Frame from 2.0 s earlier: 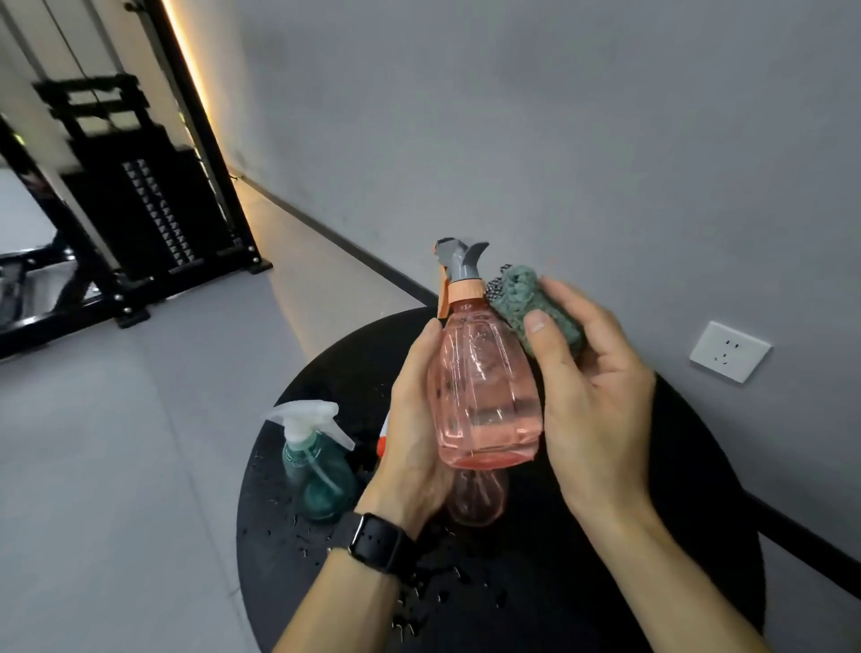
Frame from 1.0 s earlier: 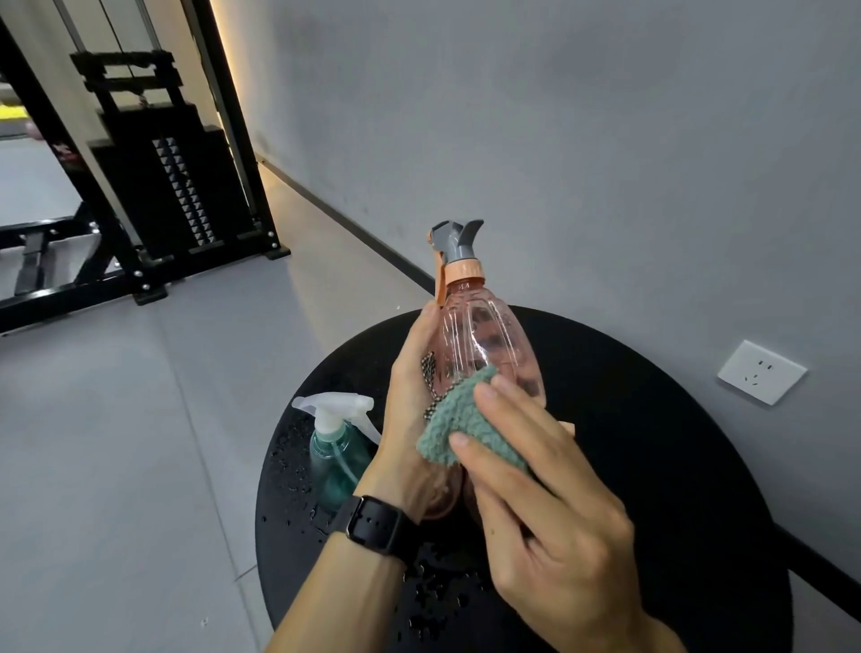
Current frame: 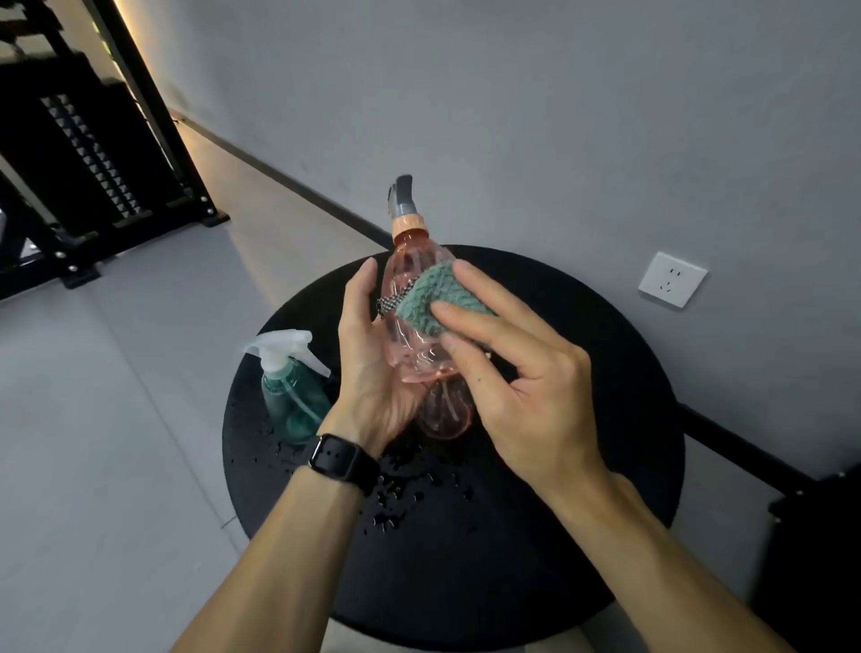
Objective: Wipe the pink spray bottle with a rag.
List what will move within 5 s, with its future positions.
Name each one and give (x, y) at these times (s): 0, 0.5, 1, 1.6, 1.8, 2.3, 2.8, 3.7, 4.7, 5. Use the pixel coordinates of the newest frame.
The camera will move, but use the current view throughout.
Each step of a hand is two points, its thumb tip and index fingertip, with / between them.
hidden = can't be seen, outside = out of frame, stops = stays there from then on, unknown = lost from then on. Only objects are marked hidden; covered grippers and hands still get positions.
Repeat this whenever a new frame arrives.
pink spray bottle: (412, 289) (460, 385) (429, 362) (474, 388) (472, 385) (441, 350) (471, 367) (449, 334) (425, 339) (435, 347)
green rag: (436, 299) (482, 304) (482, 344) (494, 306) (492, 301) (493, 353) (508, 300) (500, 343) (486, 349) (485, 336)
left hand: (385, 258)/(460, 277) (429, 331)/(486, 326) (399, 316)/(476, 325) (435, 330)/(503, 342) (438, 331)/(504, 343) (442, 330)/(481, 323) (425, 329)/(501, 336) (425, 306)/(478, 309) (418, 325)/(451, 318) (404, 331)/(455, 331)
right hand: (450, 334)/(446, 291) (487, 344)/(490, 294) (488, 386)/(484, 342) (499, 343)/(503, 297) (496, 330)/(499, 288) (493, 389)/(494, 343) (507, 336)/(514, 290) (499, 383)/(498, 342) (482, 393)/(485, 344) (484, 381)/(484, 330)

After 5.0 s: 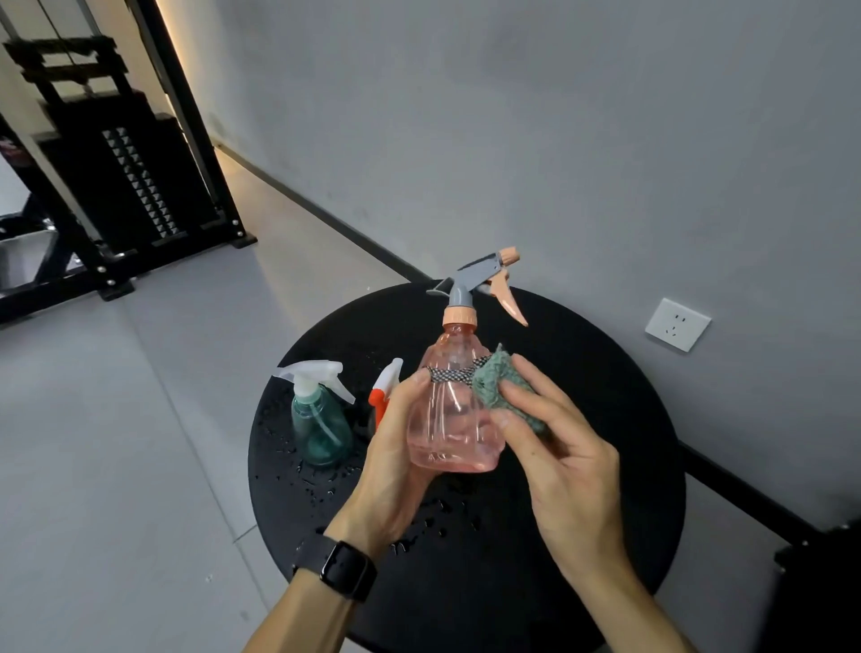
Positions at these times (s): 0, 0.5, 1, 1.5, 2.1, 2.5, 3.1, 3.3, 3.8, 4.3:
pink spray bottle: (456, 388) (464, 389) (442, 370) (478, 402) (477, 435) (454, 402) (428, 374) (423, 380) (409, 349) (410, 364)
green rag: (502, 384) (507, 368) (495, 392) (515, 350) (498, 367) (498, 382) (519, 368) (494, 368) (419, 393) (462, 368)
left hand: (430, 373)/(474, 374) (475, 388)/(469, 373) (422, 348)/(455, 360) (474, 391)/(498, 381) (463, 385)/(492, 385) (443, 363)/(477, 369) (400, 333)/(442, 337) (403, 333)/(452, 337) (377, 331)/(451, 348) (383, 328)/(448, 336)
right hand: (499, 422)/(501, 379) (503, 400)/(509, 360) (489, 426)/(492, 394) (516, 376)/(524, 341) (502, 399)/(500, 361) (496, 414)/(497, 379) (509, 385)/(548, 335) (482, 389)/(523, 332) (426, 413)/(430, 374) (474, 389)/(480, 351)

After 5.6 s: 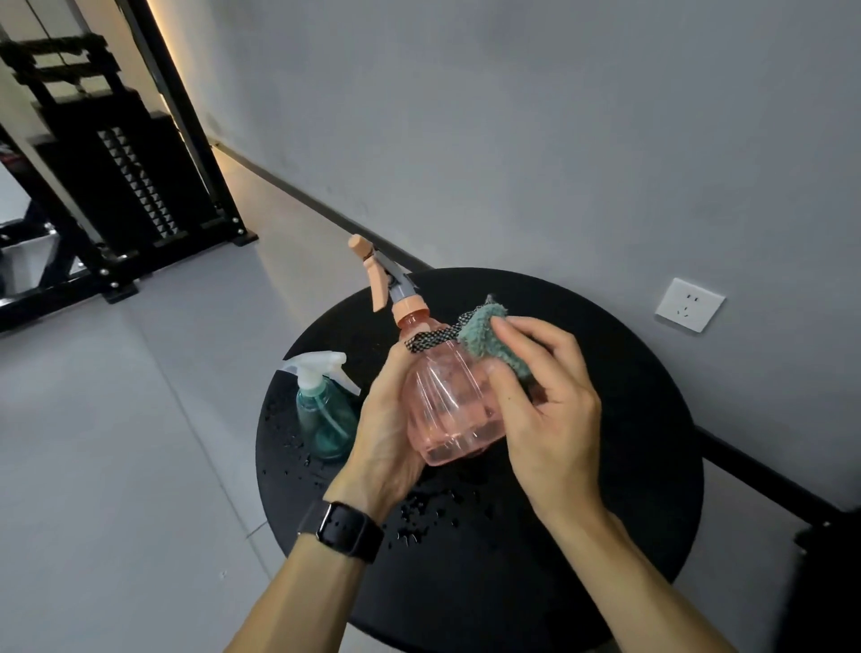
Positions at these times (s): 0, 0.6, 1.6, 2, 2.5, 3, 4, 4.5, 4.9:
pink spray bottle: (441, 384) (466, 420) (460, 425) (465, 434) (469, 421) (473, 426) (445, 433) (440, 408) (445, 427)
green rag: (488, 337) (483, 344) (430, 311) (457, 303) (436, 325) (453, 314) (422, 327) (469, 295) (419, 308)
left hand: (433, 337)/(474, 344) (473, 357)/(488, 363) (478, 373)/(473, 371) (483, 380)/(478, 377) (490, 364)/(481, 372) (490, 377)/(481, 374) (435, 358)/(430, 384) (460, 335)/(460, 344) (455, 346)/(463, 363)
right hand: (493, 360)/(499, 317) (485, 367)/(489, 323) (465, 316)/(428, 296) (482, 317)/(456, 291) (473, 336)/(433, 314) (478, 325)/(453, 300) (448, 348)/(432, 323) (495, 324)/(486, 296) (447, 335)/(428, 302)

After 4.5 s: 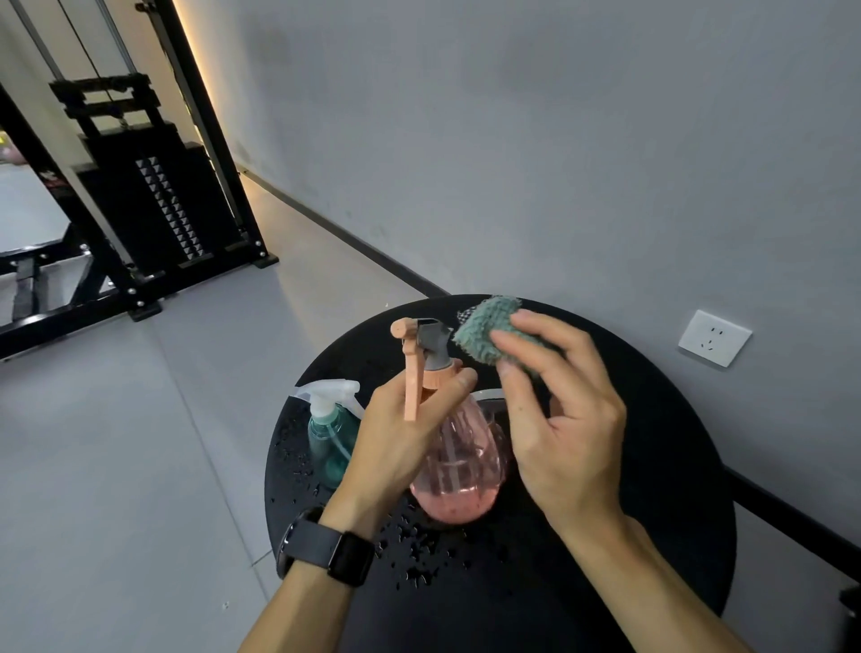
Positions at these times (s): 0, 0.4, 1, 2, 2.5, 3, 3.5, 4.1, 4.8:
pink spray bottle: (455, 444) (461, 465) (470, 452) (473, 443) (471, 429) (462, 447) (478, 450) (540, 457) (580, 463)
green rag: (487, 330) (436, 342) (482, 340) (497, 323) (481, 323) (472, 347) (494, 326) (679, 295) (706, 324)
left hand: (477, 369)/(476, 378) (471, 381)/(479, 398) (488, 375)/(464, 375) (492, 375)/(488, 367) (463, 351)/(467, 334) (453, 354)/(469, 344) (487, 365)/(493, 353) (574, 398)/(569, 383) (612, 424)/(600, 417)
right hand: (514, 360)/(504, 331) (464, 370)/(445, 336) (505, 366)/(489, 334) (521, 346)/(507, 311) (496, 350)/(490, 309) (491, 371)/(479, 343) (511, 352)/(501, 323) (679, 313)/(699, 283) (707, 338)/(725, 310)

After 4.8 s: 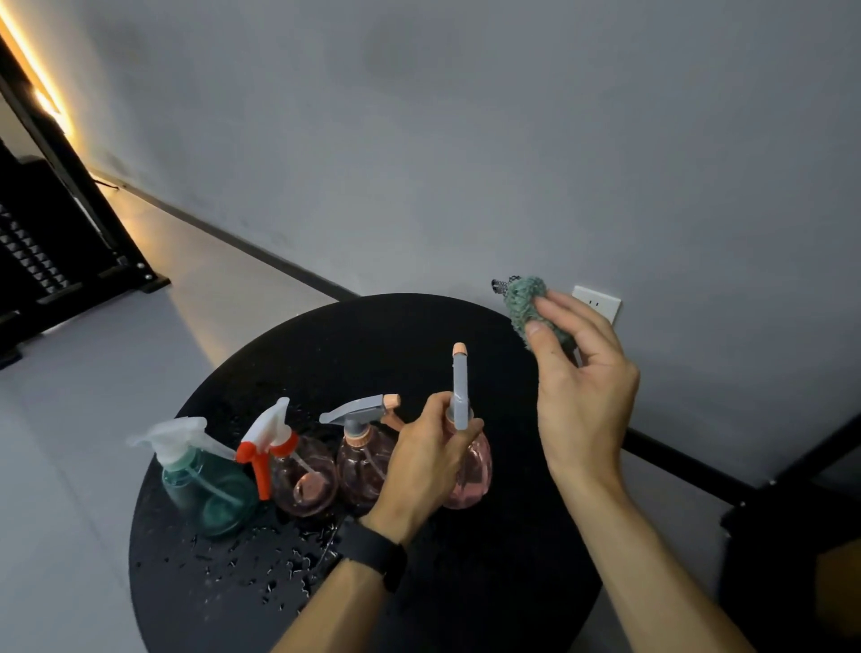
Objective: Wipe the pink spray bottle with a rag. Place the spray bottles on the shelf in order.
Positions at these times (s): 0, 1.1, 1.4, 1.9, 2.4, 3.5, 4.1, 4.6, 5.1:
pink spray bottle: (470, 455) (466, 449) (439, 460) stops
green rag: (529, 307) (512, 313) (486, 322) (396, 348) (347, 391) (273, 440) (305, 557) outside (379, 652)
left hand: (478, 416)/(468, 410) (465, 420)/(456, 406) (427, 380)/(446, 343) (386, 350)/(388, 332) (337, 359)/(342, 337) (274, 376)/(269, 350) (317, 490)/(323, 481) (371, 601)/(367, 611) (361, 592)/(345, 601)
right hand: (533, 320)/(542, 292) (527, 340)/(523, 317) (507, 346)/(502, 327) (419, 372)/(414, 345) (389, 370)/(384, 345) (312, 441)/(318, 380) (341, 563)/(322, 482) (392, 628)/(380, 615) (412, 581)/(403, 564)

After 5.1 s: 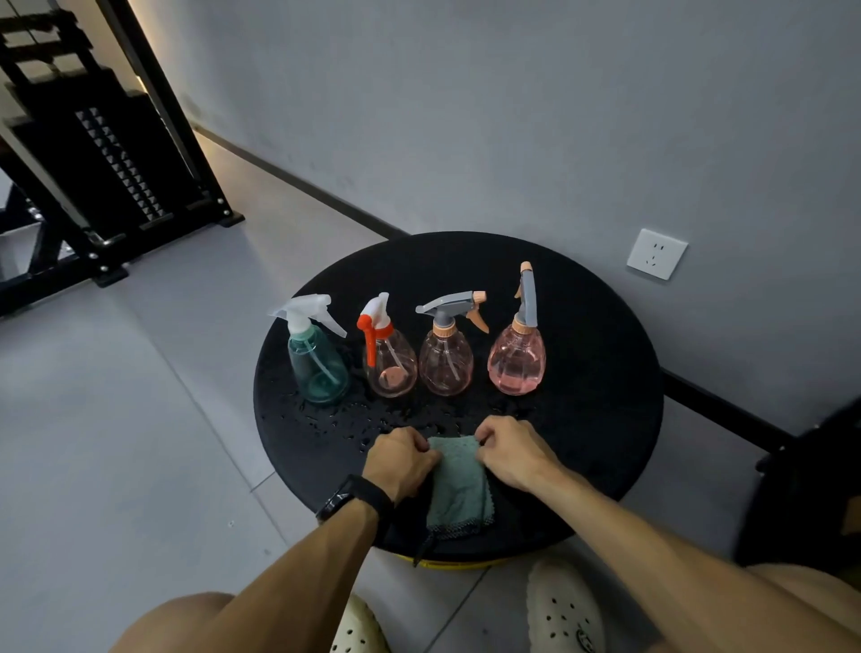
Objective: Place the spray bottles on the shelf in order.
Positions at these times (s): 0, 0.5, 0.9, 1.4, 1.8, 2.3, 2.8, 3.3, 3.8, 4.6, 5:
pink spray bottle: (517, 350) (517, 350) (517, 350) (514, 352) (516, 354) (571, 365) outside outside outside outside outside
left hand: (440, 451)/(428, 454) (443, 437)/(432, 435) (465, 402)/(454, 392) (491, 355)/(476, 330) (498, 350)/(484, 326) (553, 340)/(532, 300) outside/(840, 300) outside outside outside outside
right hand: (482, 446)/(474, 435) (481, 424)/(481, 411) (528, 352)/(544, 326) (507, 324)/(518, 309) (513, 322)/(520, 317) (567, 317)/(572, 311) outside outside outside outside outside

